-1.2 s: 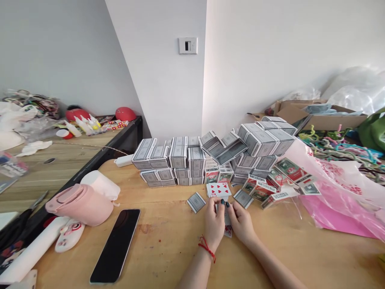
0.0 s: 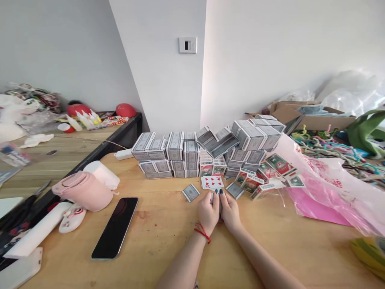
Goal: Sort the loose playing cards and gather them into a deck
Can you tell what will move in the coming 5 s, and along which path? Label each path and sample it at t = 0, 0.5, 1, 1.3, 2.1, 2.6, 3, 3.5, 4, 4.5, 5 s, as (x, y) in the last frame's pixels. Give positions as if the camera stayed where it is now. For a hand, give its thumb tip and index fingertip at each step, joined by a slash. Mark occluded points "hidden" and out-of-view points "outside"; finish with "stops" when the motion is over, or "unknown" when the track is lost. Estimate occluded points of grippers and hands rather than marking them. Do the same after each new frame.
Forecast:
red hearts playing card: (212, 182) (212, 182) (212, 182) (212, 182) (212, 182) (211, 183) (211, 187) (209, 184) (213, 186) (212, 187) (214, 190)
folded gray-backed playing card: (218, 201) (218, 203) (219, 201) (218, 202) (195, 186) (195, 187) (193, 184) stops
folded gray-backed playing card: (235, 190) (235, 190) (235, 190) (235, 190) hidden hidden (228, 189) (224, 180) (226, 181) (219, 189) (220, 191)
left hand: (216, 195)/(216, 206) (215, 195)/(216, 209) (216, 195)/(215, 210) (216, 196)/(215, 211) (194, 187)/(186, 178) (189, 186)/(187, 180) (203, 194)/(206, 187) (211, 199)/(214, 189) (202, 192)/(204, 185) (218, 201)/(222, 195) (207, 192)/(204, 183)
right hand: (221, 194)/(219, 203) (222, 195)/(221, 205) (222, 194)/(222, 206) (222, 195)/(222, 207) (220, 194)/(218, 185) (220, 191)/(215, 186) (225, 193)/(219, 193) (229, 188)/(227, 188) (236, 189)/(231, 185) (223, 191)/(221, 186) (224, 190)/(222, 186)

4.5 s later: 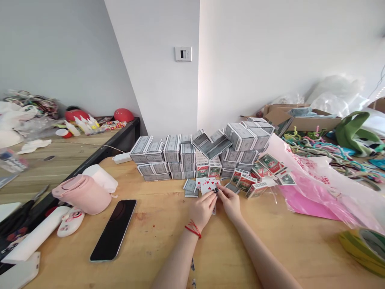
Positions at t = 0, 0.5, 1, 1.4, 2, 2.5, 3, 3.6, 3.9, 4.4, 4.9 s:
red hearts playing card: (208, 187) (210, 190) (210, 191) (210, 193) (211, 194) (212, 193) (213, 194) (214, 193) (214, 193) (212, 195) (211, 196)
left hand: (214, 200)/(218, 195) (203, 192)/(201, 183) (204, 190)/(204, 190) (204, 191)/(205, 194) (205, 192)/(205, 194) (205, 192)/(205, 197) (205, 192)/(205, 198) (205, 194)/(204, 203) (208, 195)/(210, 200) (210, 195)/(210, 199) (210, 196)/(207, 200)
right hand: (219, 191)/(217, 186) (220, 190)/(218, 186) (218, 191)/(216, 189) (218, 191)/(215, 189) (217, 191)/(216, 193) (218, 191)/(215, 190) (217, 192)/(214, 192) (218, 191)/(216, 191) (218, 192)/(216, 192) (216, 194)/(215, 195) (215, 194)/(215, 195)

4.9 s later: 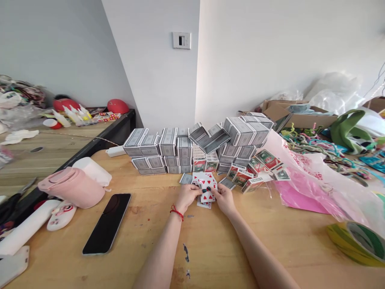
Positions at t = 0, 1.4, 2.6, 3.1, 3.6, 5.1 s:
left hand: (206, 191)/(202, 195) (200, 187)/(196, 192) (206, 189)/(204, 199) (204, 186)/(204, 190) (203, 187)/(203, 191) (207, 192)/(210, 189)
right hand: (211, 189)/(210, 190) (208, 190)/(209, 192) (213, 185)/(212, 188) (215, 185)/(213, 187) (214, 185)/(211, 187) (217, 188)/(216, 179)

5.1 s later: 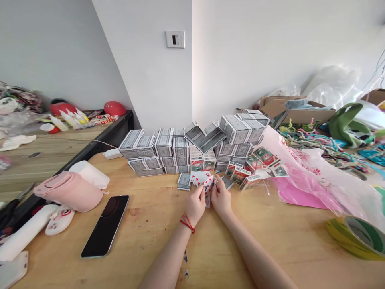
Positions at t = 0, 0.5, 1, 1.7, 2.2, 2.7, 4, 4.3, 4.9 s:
left hand: (204, 191)/(208, 188) (208, 195)/(211, 186) (209, 196)/(212, 188) (203, 191)/(205, 195) (199, 187)/(199, 194) (202, 188)/(203, 192) (209, 191)/(207, 187) (209, 189)/(207, 187) (202, 183)/(204, 185)
right hand: (215, 187)/(214, 178) (216, 186)/(213, 180) (216, 185)/(214, 183) (212, 187)/(209, 183) (211, 186)/(207, 184) (213, 186)/(212, 189) (204, 192)/(199, 199) (202, 194)/(199, 203) (202, 193)/(201, 201)

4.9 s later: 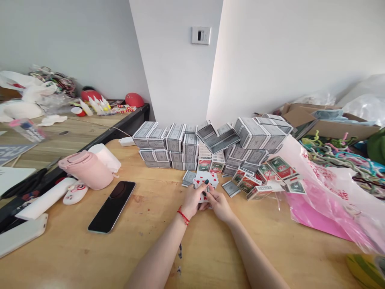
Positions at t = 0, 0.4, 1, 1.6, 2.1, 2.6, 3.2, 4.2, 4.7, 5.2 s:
red hearts playing card: (203, 186) (206, 189) (206, 189) (207, 189) (207, 191) (206, 192) (207, 195) (207, 194) (203, 193) (203, 193)
left hand: (207, 184)/(209, 186) (203, 184)/(203, 180) (202, 185)/(201, 177) (202, 184)/(201, 177) (202, 184)/(202, 178) (201, 185)/(202, 181) (200, 187)/(201, 185) (202, 186)/(204, 185) (199, 183)/(202, 185) (202, 185)/(201, 189)
right hand: (206, 193)/(204, 202) (210, 190)/(209, 184) (212, 187)/(211, 180) (212, 187)/(212, 181) (212, 188)/(213, 184) (212, 188)/(212, 183) (212, 189)/(210, 186) (213, 189)/(214, 188) (209, 192)/(210, 192) (211, 191)/(209, 189)

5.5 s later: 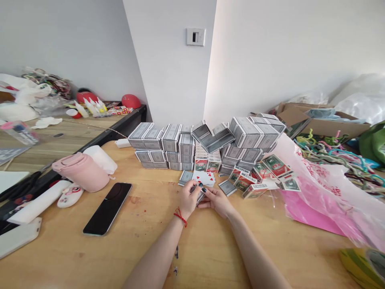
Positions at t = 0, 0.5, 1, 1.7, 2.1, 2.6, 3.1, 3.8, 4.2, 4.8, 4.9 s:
red hearts playing card: (200, 194) (201, 194) (201, 194) (203, 195) (203, 195) (204, 187) (206, 191) (204, 187) (202, 189) stops
left hand: (200, 187)/(201, 189) (200, 187)/(201, 190) (199, 187)/(201, 189) (201, 191)/(203, 196) (202, 188)/(204, 191) (201, 186)/(198, 184) (200, 188)/(202, 186) (200, 185)/(202, 182) stops
right hand: (205, 191)/(201, 193) (203, 191)/(198, 195) (202, 192)/(197, 195) (203, 195)/(205, 200) (205, 193)/(203, 197) (209, 186)/(210, 190) (211, 186)/(209, 186) (212, 186)/(212, 185) (209, 188)/(210, 186) (209, 190)/(207, 184) (209, 190)/(207, 185)

